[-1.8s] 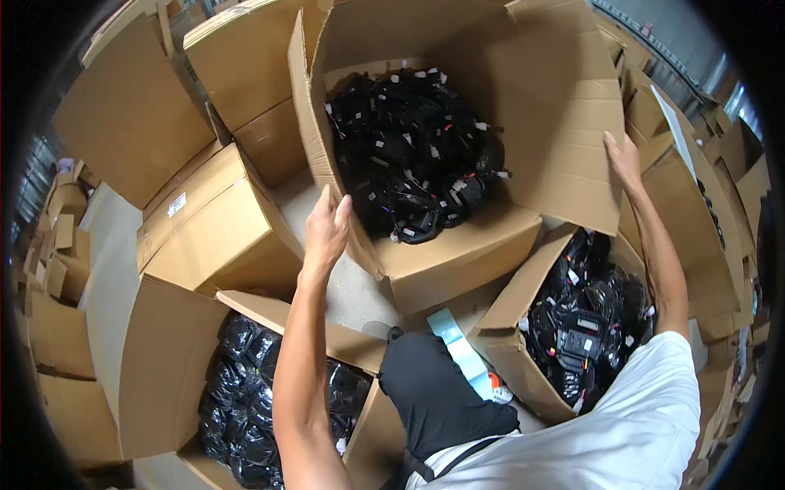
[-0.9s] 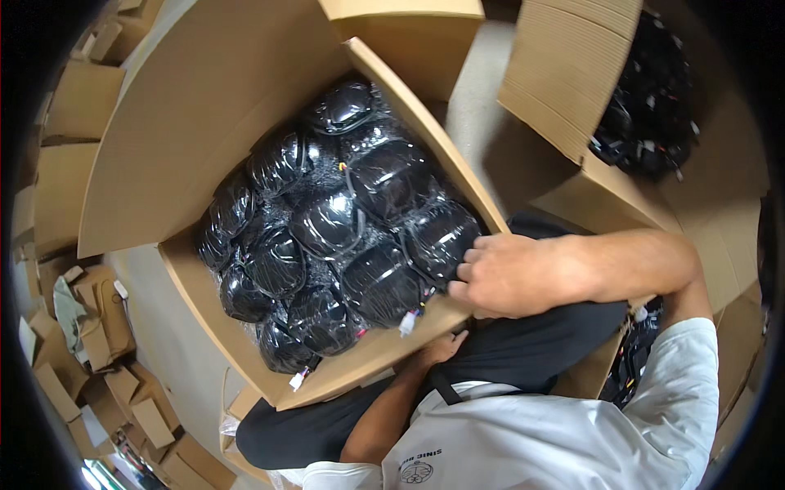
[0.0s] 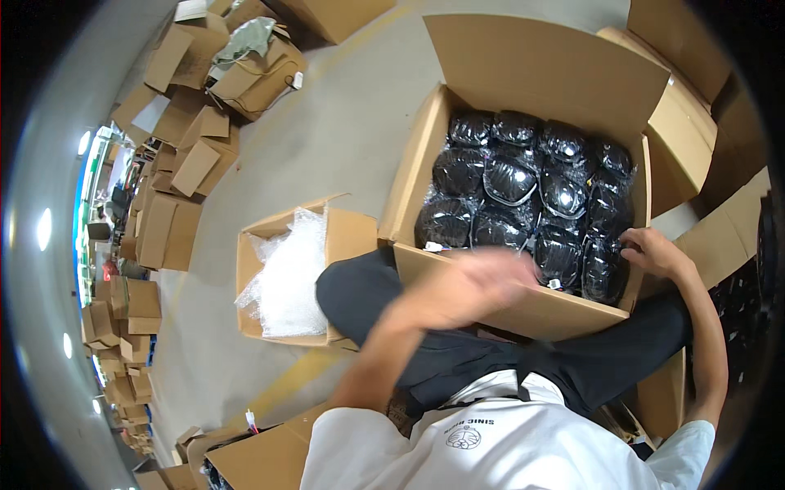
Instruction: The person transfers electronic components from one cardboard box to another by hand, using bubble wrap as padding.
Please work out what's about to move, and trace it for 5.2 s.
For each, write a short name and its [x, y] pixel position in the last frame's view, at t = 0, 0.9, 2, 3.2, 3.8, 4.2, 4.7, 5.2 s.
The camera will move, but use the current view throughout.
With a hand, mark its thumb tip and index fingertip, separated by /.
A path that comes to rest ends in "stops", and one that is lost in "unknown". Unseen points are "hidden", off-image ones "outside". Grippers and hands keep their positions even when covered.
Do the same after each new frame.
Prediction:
bubble wrap sheet: [290, 276] [258, 230] [584, 60] [547, 195] [542, 201] stops
black plastic-wrapped electronic component: hidden hidden hidden hidden hidden [713, 302] hidden [651, 202]
black plastic-wrapped electronic component: hidden hidden hidden hidden hidden hidden [741, 329] [615, 252]
left hand: [518, 291]/[528, 278] [161, 183]/[183, 161] [316, 34]/[313, 13] [478, 247]/[478, 233] [495, 297]/[502, 276] [499, 296]/[506, 276] [536, 265]/[544, 243] [618, 240]/[617, 216]
right hand: [627, 256]/[624, 243] [501, 246]/[495, 136] unknown

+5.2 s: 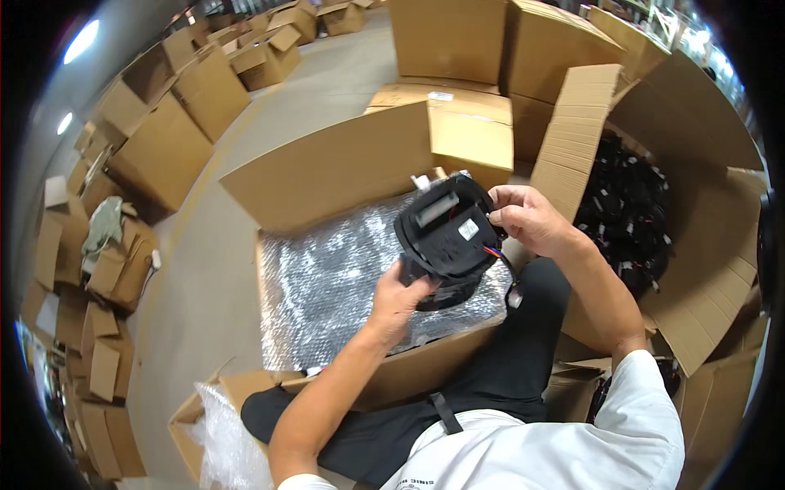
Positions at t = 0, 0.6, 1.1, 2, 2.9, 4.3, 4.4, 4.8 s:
black plastic-wrapped electronic component: [448, 228] [347, 310] [290, 241] [293, 262] stops
black plastic-wrapped electronic component: [444, 287] [350, 335] [212, 300] [281, 328] [326, 251] [330, 243] stops
black plastic-wrapped electronic component: hidden hidden hidden hidden hidden [617, 198] [610, 201] [601, 211]
left hand: [440, 276]/[433, 257] [339, 294]/[354, 287] [191, 301]/[190, 292] [261, 294]/[271, 308] [323, 302]/[319, 294] [429, 367]/[410, 359] [427, 368]/[406, 360] [434, 366]/[414, 357]
right hand: [492, 218]/[479, 210] [388, 340]/[334, 282] [293, 229]/[295, 237] [288, 279]/[281, 246] [349, 260]/[354, 247] [603, 197]/[622, 202] [600, 200]/[614, 200] [613, 211]/[615, 209]

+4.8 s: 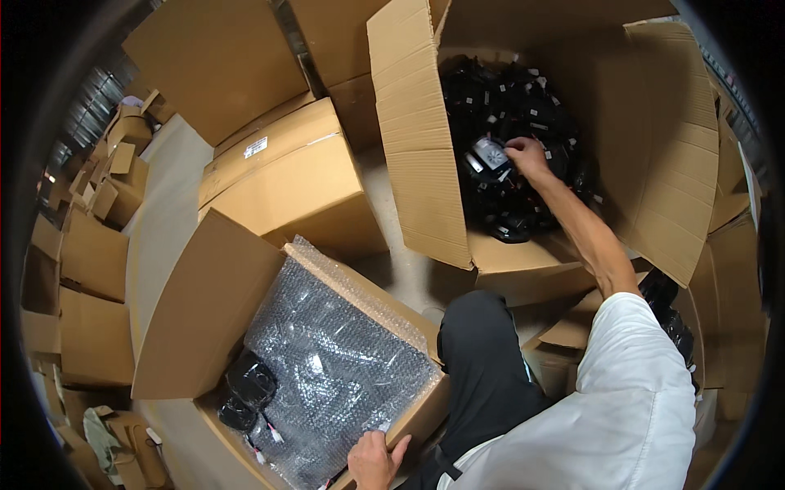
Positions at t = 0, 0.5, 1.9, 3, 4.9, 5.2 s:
black plastic-wrapped electronic component: [489, 156] [516, 131] [224, 428] [246, 349] [268, 352] [268, 352]
black plastic-wrapped electronic component: [487, 178] [479, 166] [269, 432] [264, 432] [297, 309] [297, 309]
left hand: [407, 437]/[384, 441] [393, 385]/[363, 373] [240, 448]/[239, 436] [215, 456]/[223, 443] [403, 436]/[386, 436] [408, 435]/[388, 438]
right hand: [503, 149]/[504, 143] [519, 130]/[505, 125] [248, 432]/[224, 390] [236, 319]/[243, 321] [503, 160]/[512, 129] [515, 156]/[511, 141]

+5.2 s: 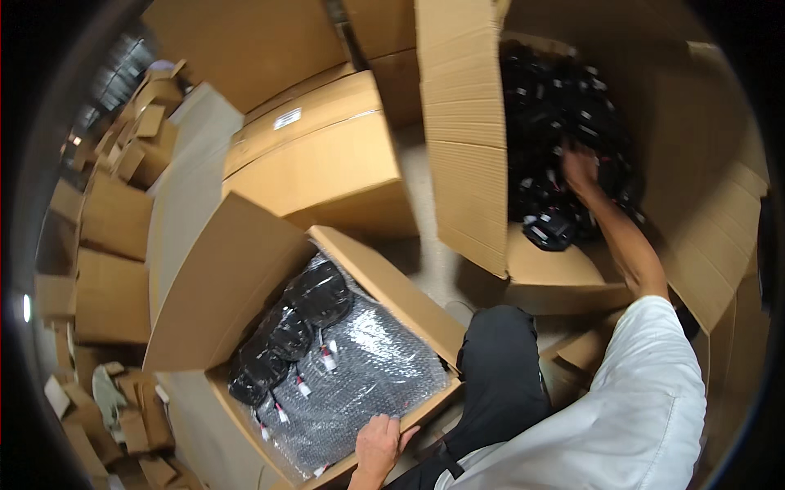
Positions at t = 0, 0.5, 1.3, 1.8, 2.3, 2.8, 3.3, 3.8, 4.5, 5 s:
black plastic-wrapped electronic component: [579, 141] [585, 112] [305, 446] [315, 454] [292, 434] [272, 427] stops
black plastic-wrapped electronic component: hidden [582, 149] [324, 407] [297, 432] [298, 475] [277, 489] [304, 379] [300, 399] stops
left hand: [415, 430]/[395, 431] [422, 426]/[400, 428] [288, 455]/[294, 429] [288, 483]/[288, 431] outside/[287, 481] outside [308, 433]/[283, 422] [370, 414]/[364, 406] [390, 409]/[389, 406] [391, 408]/[391, 405]
right hand: [566, 153]/[563, 136] [617, 110]/[610, 105] [380, 487]/[348, 482] outside/[305, 435] [290, 413]/[293, 415] [289, 436]/[288, 404] [302, 388]/[316, 368] [552, 192]/[561, 175] [552, 195]/[555, 190] [555, 238]/[544, 221]

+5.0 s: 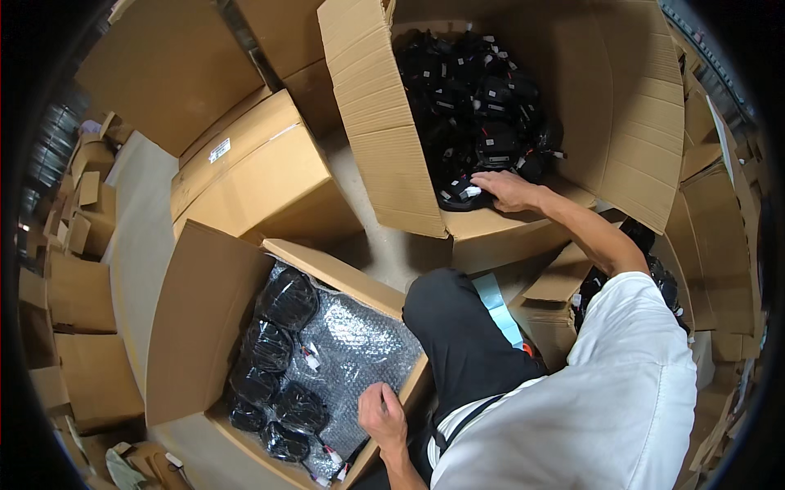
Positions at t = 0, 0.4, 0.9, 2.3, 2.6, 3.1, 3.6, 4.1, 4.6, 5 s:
black plastic-wrapped electronic component: [464, 194] [459, 186] [382, 232] [299, 409] [304, 359] [325, 354] [310, 374] stops
black plastic-wrapped electronic component: hidden hidden [479, 237] [324, 488] [327, 476] [316, 468] [313, 432] [342, 293] [336, 303] [332, 322]
left hand: [384, 389]/[383, 386] [381, 389]/[380, 388] [355, 357]/[353, 316] outside outside/[315, 488] [318, 482]/[303, 477] [320, 472]/[294, 439] [346, 373]/[332, 363] [368, 379]/[350, 370] [359, 321]/[324, 293]
right hand: [490, 196]/[475, 183] [472, 180]/[472, 174] [440, 220]/[434, 216] [312, 417]/[303, 390] [307, 347]/[312, 346] [328, 343]/[322, 319] [351, 451]/[302, 430] [337, 295]/[347, 283] [347, 310]/[358, 283] [365, 359]/[353, 337]

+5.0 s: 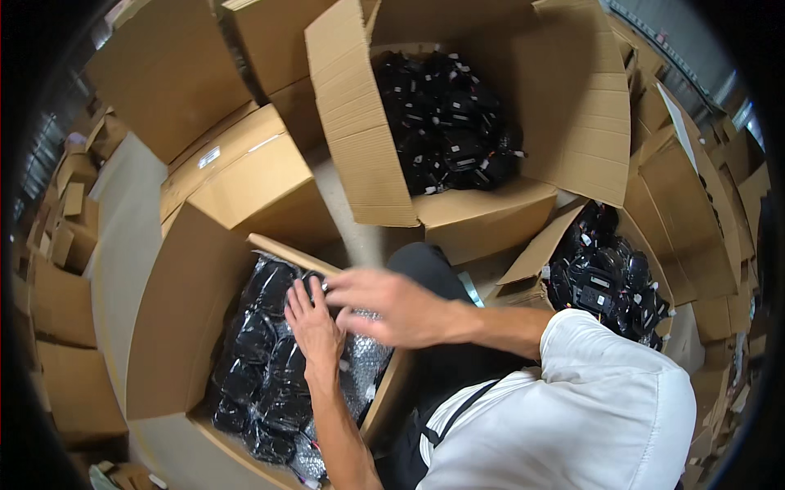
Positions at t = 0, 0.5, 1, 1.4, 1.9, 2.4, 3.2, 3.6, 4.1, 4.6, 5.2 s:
black plastic-wrapped electronic component: hidden [465, 150] [460, 154] [463, 151] [453, 133] [343, 368] [314, 417] [247, 398] [308, 464] [304, 456] [304, 456]
black plastic-wrapped electronic component: hidden hidden [487, 178] [488, 172] [462, 169] [299, 311] [358, 414] outside outside outside [327, 424]
left hand: [339, 307]/[306, 277] [376, 358]/[353, 347] [373, 355]/[356, 345] [376, 348]/[360, 337] [376, 340]/[359, 330] [300, 359]/[312, 323] [350, 414]/[317, 401] outside outside outside [338, 453]/[315, 434]
right hand: [348, 323]/[336, 301] [477, 156]/[488, 143] [473, 158]/[481, 151] [480, 154]/[487, 148] [481, 105]/[486, 110] [327, 310]/[338, 306] [341, 396]/[313, 410] [207, 371]/[214, 377] [322, 471]/[294, 437] [308, 483]/[287, 462] [329, 428]/[339, 421]

